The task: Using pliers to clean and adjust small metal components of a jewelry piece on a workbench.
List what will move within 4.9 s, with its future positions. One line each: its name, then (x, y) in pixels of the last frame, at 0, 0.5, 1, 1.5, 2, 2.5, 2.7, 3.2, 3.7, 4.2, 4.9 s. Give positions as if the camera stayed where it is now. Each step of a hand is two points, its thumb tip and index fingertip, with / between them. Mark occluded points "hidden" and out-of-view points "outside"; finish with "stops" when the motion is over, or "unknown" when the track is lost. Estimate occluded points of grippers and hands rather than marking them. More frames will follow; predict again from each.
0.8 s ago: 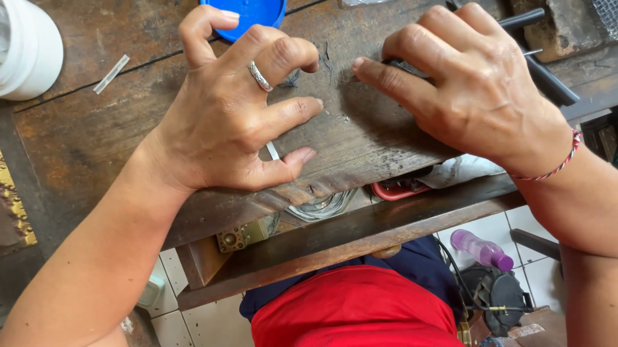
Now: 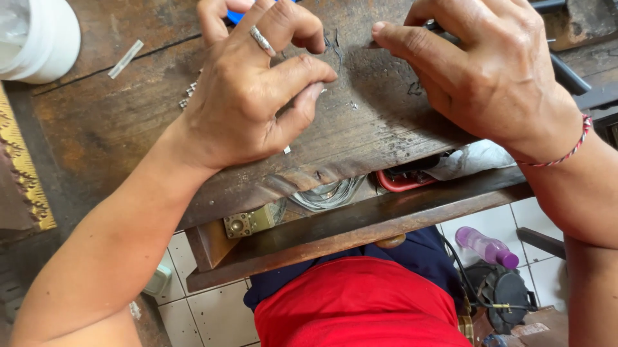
thin flat metal strip: (286, 147) (286, 147) (286, 147) (286, 147) (295, 168) (333, 86) (354, 85) (384, 85) (406, 87) (360, 89) hidden
flat-nose steel pliers: (440, 32) (427, 30) (426, 30) (546, 17) (540, 125) (393, 135) (388, 123) (394, 121) (408, 127) (462, 118) (362, 155)
left hand: (318, 78)/(327, 75) (279, 15)/(312, 7) outside (253, 96)/(256, 96) (301, 186)/(294, 175) (303, 112)/(311, 91) (324, 110)/(331, 87) (349, 112)/(357, 93) (372, 114)/(371, 112) (319, 113)/(324, 119) (330, 163)/(326, 167)
right hand: (409, 26)/(378, 32) (412, 30)/(377, 28) (413, 27)/(378, 27) (576, 12)/(498, 17) (513, 117)/(499, 82) (395, 135)/(377, 109) (396, 132)/(378, 90) (406, 133)/(392, 90) (406, 139)/(396, 107) (493, 97)/(473, 97) (374, 156)/(344, 120)

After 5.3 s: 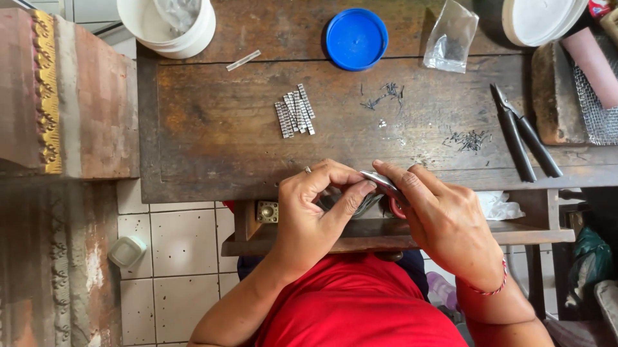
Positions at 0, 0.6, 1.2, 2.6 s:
thin flat metal strip: hidden hidden (387, 176) (403, 179)
flat-nose steel pliers: (388, 186) (385, 190) (413, 182) (417, 187)
left hand: (370, 186)/(366, 187) (366, 190)/(360, 199) (375, 188)/(371, 197) (394, 189)/(390, 194)
right hand: (397, 193)/(380, 165) (411, 199)/(386, 167) (429, 182)/(406, 148) (440, 193)/(415, 164)

